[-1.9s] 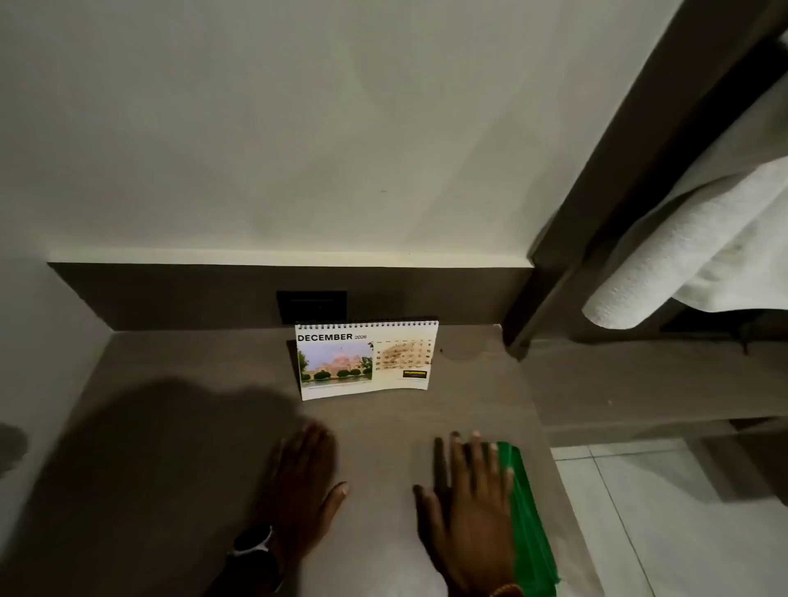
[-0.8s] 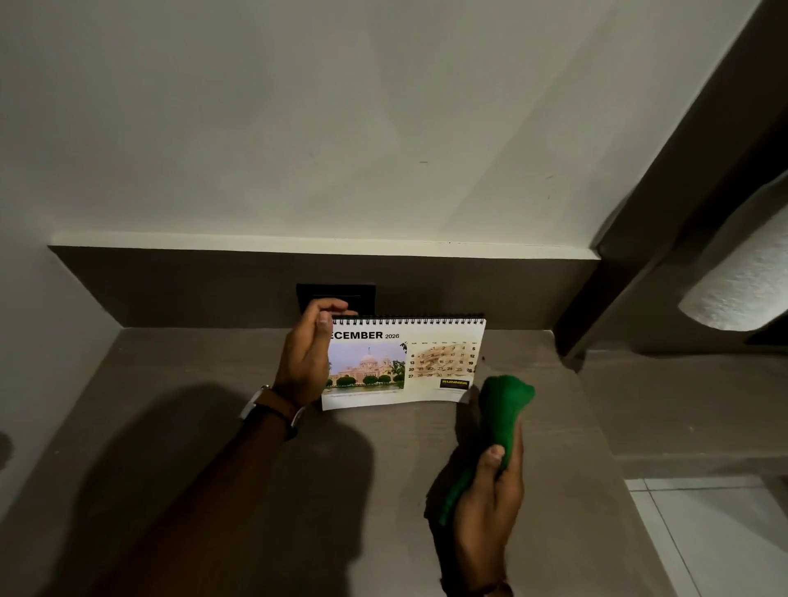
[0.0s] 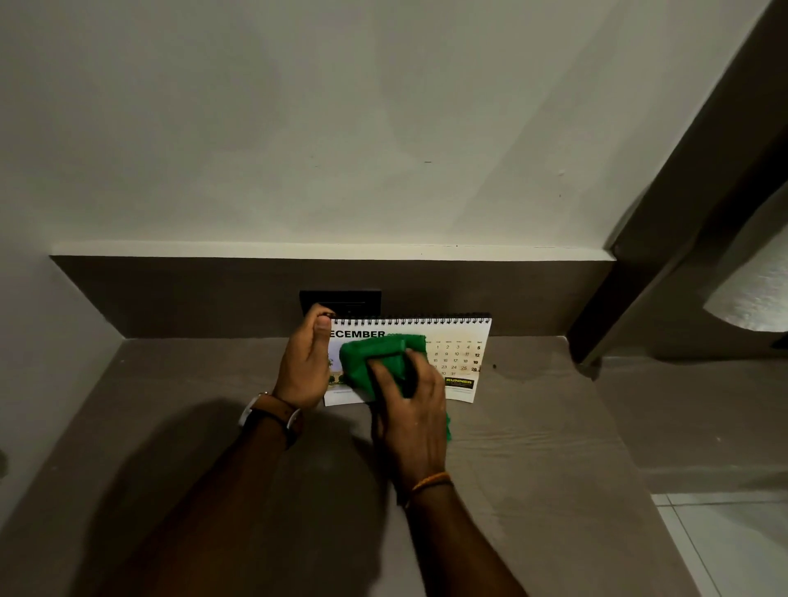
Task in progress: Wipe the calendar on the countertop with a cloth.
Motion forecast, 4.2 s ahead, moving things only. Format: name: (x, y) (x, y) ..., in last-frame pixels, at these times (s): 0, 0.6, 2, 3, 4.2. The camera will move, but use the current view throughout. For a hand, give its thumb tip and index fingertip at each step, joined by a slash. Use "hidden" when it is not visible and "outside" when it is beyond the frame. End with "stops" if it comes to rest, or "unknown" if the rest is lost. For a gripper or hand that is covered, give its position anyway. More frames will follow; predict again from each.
spiral-bound desk calendar: (405, 361) (398, 358) (392, 350) (409, 357) (388, 363)
green cloth: (387, 367) (374, 366) (424, 338) (405, 387) (365, 362)
left hand: (325, 315)/(339, 325) (321, 310)/(334, 319) (320, 308)/(331, 316) (334, 302)/(353, 302) (314, 312)/(328, 323)
right hand: (377, 402)/(380, 360) (367, 397)/(371, 360) (432, 358)/(425, 330) (378, 422)/(372, 410) (333, 414)/(323, 368)

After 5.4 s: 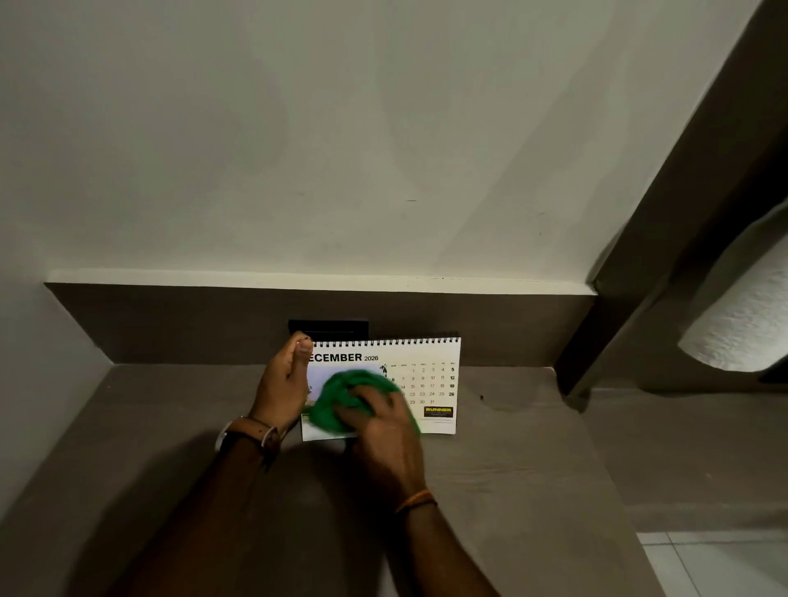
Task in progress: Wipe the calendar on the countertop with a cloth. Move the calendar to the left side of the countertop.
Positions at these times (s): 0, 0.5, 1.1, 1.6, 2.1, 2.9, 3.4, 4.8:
spiral-bound desk calendar: (380, 388) (376, 382) (383, 381) (386, 389) (377, 394) (375, 402) (353, 407) (187, 418)
green cloth: (357, 399) (431, 381) (417, 399) (354, 421) (493, 484) (510, 478) stops
left hand: (306, 341)/(312, 334) (302, 341)/(318, 346) (312, 335)/(329, 328) (311, 342)/(318, 337) (300, 350)/(315, 350) (308, 394)/(299, 369) (283, 410)/(273, 411) (108, 443)/(115, 435)
right hand: (340, 436)/(336, 406) (437, 409)/(427, 375) (423, 435)/(406, 401) (324, 445)/(325, 424) (423, 459)/(465, 429) (429, 400)/(453, 386) (404, 392)/(425, 389) (243, 401)/(255, 409)

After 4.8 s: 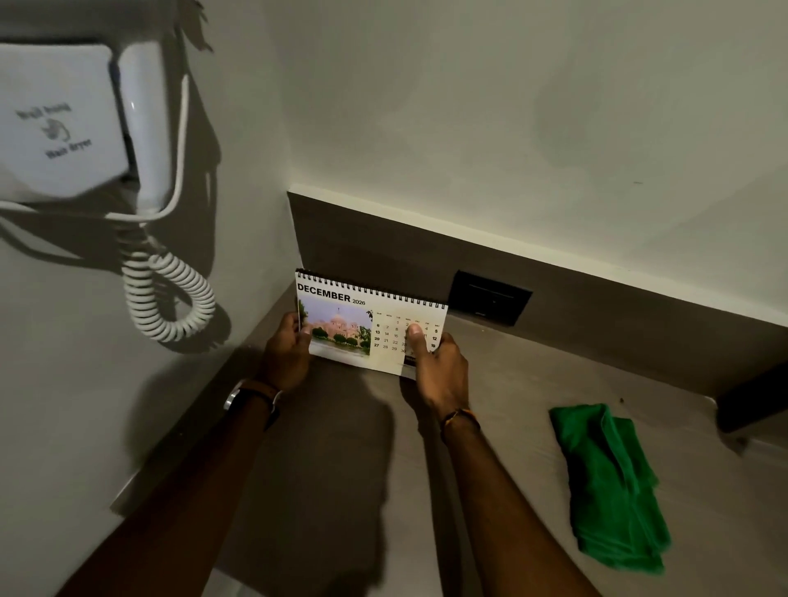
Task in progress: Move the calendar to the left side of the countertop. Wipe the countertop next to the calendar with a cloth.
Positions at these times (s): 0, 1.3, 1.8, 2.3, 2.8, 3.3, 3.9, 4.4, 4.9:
spiral-bound desk calendar: (369, 326) (354, 313) stops
green cloth: (612, 486) (612, 486) (612, 486) (619, 501) (631, 578) (602, 582) (612, 576) (617, 574) outside
left hand: (308, 326)/(310, 322) (303, 322)/(282, 295) (504, 430)/(491, 377) (534, 469)/(509, 405) stops
right hand: (417, 327)/(418, 337) (415, 351)/(440, 331) (547, 405)/(573, 389) (624, 506)/(629, 453) outside/(659, 585) (662, 588)/(667, 555) outside/(649, 541) (589, 589)/(650, 537) outside/(677, 562)

